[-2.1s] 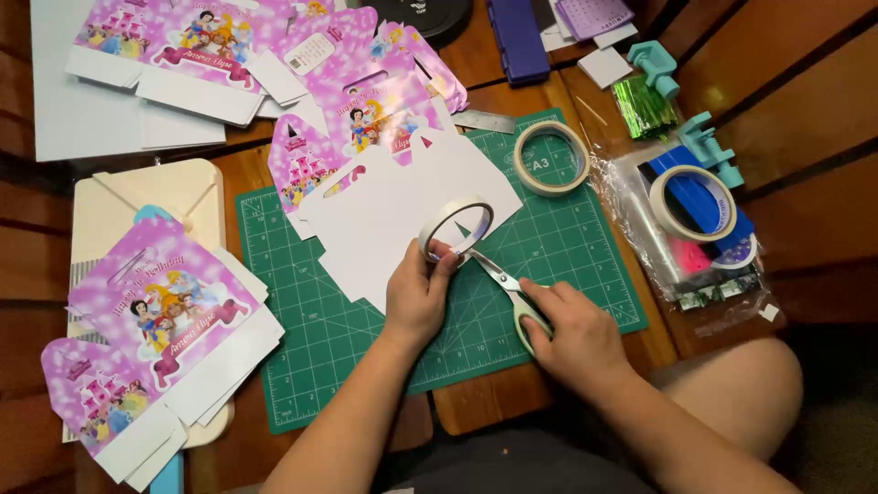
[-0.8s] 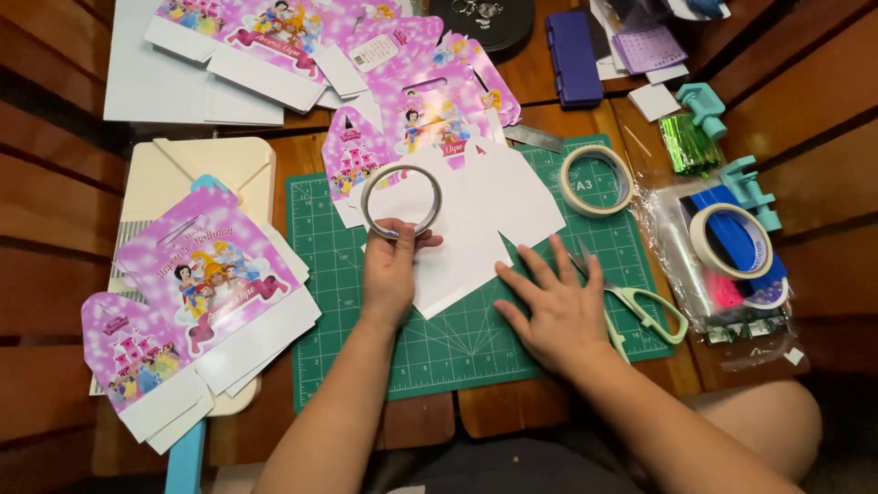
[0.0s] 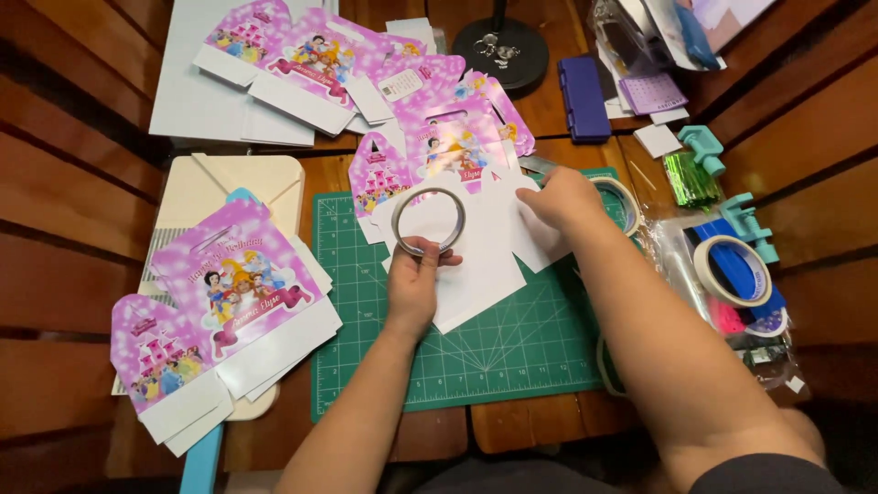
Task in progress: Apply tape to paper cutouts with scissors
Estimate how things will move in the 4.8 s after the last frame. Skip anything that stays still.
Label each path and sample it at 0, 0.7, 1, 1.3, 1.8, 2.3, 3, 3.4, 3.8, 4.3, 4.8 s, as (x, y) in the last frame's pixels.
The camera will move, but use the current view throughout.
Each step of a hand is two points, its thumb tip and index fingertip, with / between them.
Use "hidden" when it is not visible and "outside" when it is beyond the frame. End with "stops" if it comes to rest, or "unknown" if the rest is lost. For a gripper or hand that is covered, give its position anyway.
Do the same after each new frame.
thin white tape roll: (428, 222) (351, 235) (304, 237) (339, 230) (469, 224) (491, 239) (536, 233) (605, 236) (591, 251) (632, 269) (669, 306)
pink princess box cutout: (473, 240) (551, 89) (478, 223) (477, 223) (472, 227) stops
left hand: (431, 246)/(431, 248) (369, 256)/(371, 253) (326, 260)/(333, 258) (354, 257)/(371, 252) (479, 272)/(490, 287) (471, 253)/(465, 247) (478, 265)/(473, 262) (455, 310)/(455, 287) (508, 331)/(471, 283) (450, 257)/(375, 235) (447, 267)/(381, 233)
right hand: (519, 194)/(543, 189) (577, 167)/(553, 99) (416, 279)/(410, 262) (413, 247)/(409, 238) (481, 245)/(469, 240) (485, 261)/(479, 257) (512, 258)/(512, 255) (594, 244)/(595, 238) (585, 256)/(589, 251) (631, 269)/(633, 262) (690, 288)/(696, 280)

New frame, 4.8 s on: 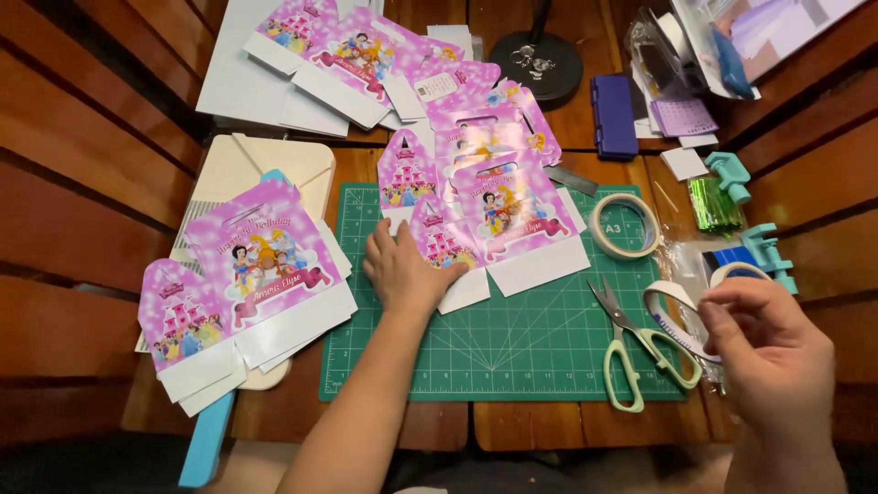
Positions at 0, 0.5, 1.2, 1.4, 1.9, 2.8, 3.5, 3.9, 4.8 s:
thin white tape roll: (682, 321) (680, 331) (594, 376) (565, 350) (537, 345) stops
pink princess box cutout: (494, 226) (495, 230) (470, 258) (468, 254) (457, 247) stops
left hand: (464, 264)/(404, 225) (427, 232)/(435, 198) (450, 172)/(457, 125) (459, 285)/(467, 265) (451, 320)/(451, 312) (451, 316)/(450, 311) (452, 320)/(451, 311) (452, 320)/(451, 311) (466, 340)/(451, 309)
right hand: (705, 305)/(712, 297) (702, 314)/(703, 308) (554, 355)/(556, 356) (513, 334)/(527, 331) (484, 331)/(494, 325) stops

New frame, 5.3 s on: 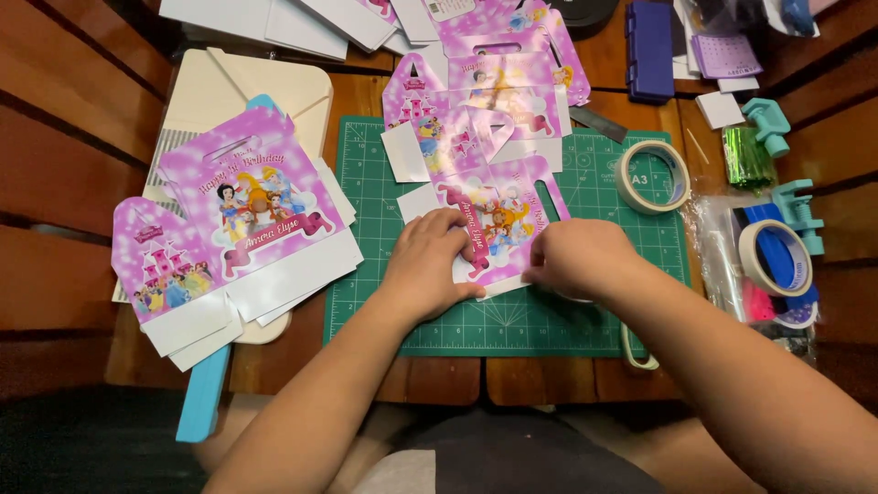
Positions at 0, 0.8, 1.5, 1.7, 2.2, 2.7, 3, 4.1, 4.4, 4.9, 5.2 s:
thin white tape roll: (576, 291) (601, 281) (623, 273) (624, 274) (625, 274) (635, 272) (642, 271) (606, 233) (596, 222) (578, 214) (573, 214)
pale green-handled scissors: (637, 336) (637, 336) (637, 336) (637, 336) (637, 336) (637, 336) (637, 336) (637, 336) (637, 336) (648, 298) (661, 308)
pink princess box cutout: (477, 193) (477, 193) (477, 193) (477, 193) (481, 185) (483, 181) stops
left hand: (481, 294)/(466, 260) (482, 297)/(468, 260) (484, 298)/(471, 266) (517, 276)/(502, 245) (491, 297)/(485, 247) (500, 293)/(516, 264) (539, 288)/(545, 253) (576, 258)/(557, 245) (566, 248)/(562, 241) (570, 249)/(560, 245) (562, 247)/(555, 239)
right hand: (527, 275)/(540, 273) (534, 264)/(549, 265) (541, 254)/(542, 264) (545, 252)/(544, 263) (547, 252)/(541, 263) (550, 242)/(556, 232) (564, 227)/(561, 220) (563, 234)/(553, 223) (617, 253)/(627, 220) (640, 337)/(653, 295) (658, 348)/(666, 297)

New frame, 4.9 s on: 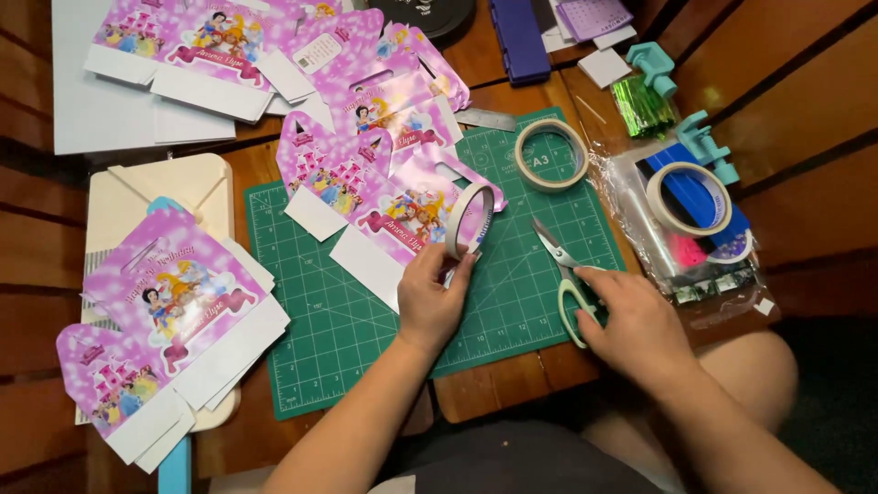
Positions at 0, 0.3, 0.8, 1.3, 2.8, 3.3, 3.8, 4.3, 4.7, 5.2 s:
thin white tape roll: (471, 220) (470, 219) (472, 219) (470, 217) (470, 217) (470, 217) (448, 208) (424, 206) (426, 208) (446, 193)
pale green-handled scissors: (571, 277) (581, 285) (541, 295) (531, 289) (536, 285) (537, 283) (542, 275) (587, 273) stops
left hand: (473, 256)/(463, 254) (468, 255)/(461, 248) (472, 254)/(464, 249) (469, 253)/(462, 247) (471, 253)/(463, 248) (468, 252)/(461, 247) (446, 245)/(443, 240) (430, 240)/(429, 236) (432, 241)/(429, 237) (444, 226)/(459, 222)
right hand: (581, 315)/(579, 272) (596, 323)/(587, 272) (545, 328)/(550, 282) (536, 313)/(535, 277) (537, 311)/(534, 274) (540, 309)/(535, 277) (548, 309)/(548, 259) (473, 317)/(467, 276) (476, 277)/(481, 249) (475, 246)/(469, 210)

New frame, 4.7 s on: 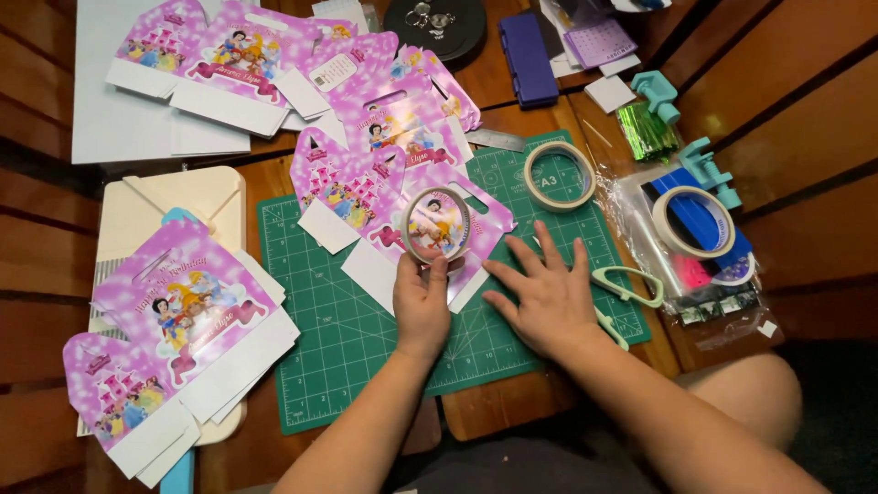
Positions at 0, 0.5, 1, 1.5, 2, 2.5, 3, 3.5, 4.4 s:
thin white tape roll: (436, 226) (457, 213) (547, 237) (567, 252) (582, 260) (584, 265) (611, 266) (618, 286) (580, 300)
pink princess box cutout: (395, 215) (395, 215) (413, 233) (410, 228) (409, 231) (146, 313) (170, 338) (162, 347) (162, 347)
pink princess box cutout: (390, 130) (390, 130) (390, 130) (390, 130) (390, 130) (390, 130) (390, 130) (391, 161) (401, 229)
left hand: (441, 258)/(438, 254) (456, 245)/(469, 241) (376, 225)/(328, 190) (378, 226)/(310, 187) (354, 200)/(324, 186) (49, 402)/outside (154, 333)/(115, 322) (358, 193)/(276, 180) (330, 170)/(338, 146)
right hand: (484, 295)/(488, 267) (485, 265)/(479, 229) (550, 271)/(545, 260) (569, 281)/(564, 266) (590, 279)/(581, 268) (601, 277)/(590, 269) (626, 278)/(616, 268) (633, 300)/(621, 289) (597, 315)/(582, 301)

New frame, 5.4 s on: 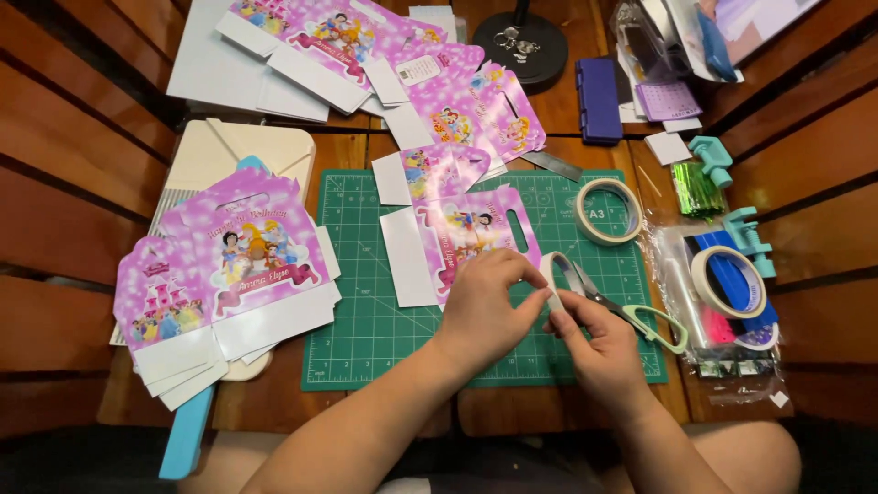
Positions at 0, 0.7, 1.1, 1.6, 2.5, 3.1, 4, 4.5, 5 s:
thin white tape roll: (562, 288) (615, 343) (559, 332) (550, 331) (522, 314) stops
left hand: (547, 292)/(540, 290) (427, 308)/(423, 255) (444, 306)/(435, 246) (427, 309)/(415, 253) (441, 285)/(444, 262) (441, 286)/(444, 263) (452, 298)/(444, 262) (458, 306)/(443, 264) (461, 308)/(444, 265)
right hand: (556, 315)/(545, 297) (584, 310)/(582, 305) (527, 320)/(534, 320) (505, 317)/(516, 314) (477, 299)/(484, 296) (476, 299)/(483, 297) (475, 299)/(482, 297) (475, 299)/(482, 297) (475, 287)/(485, 291)

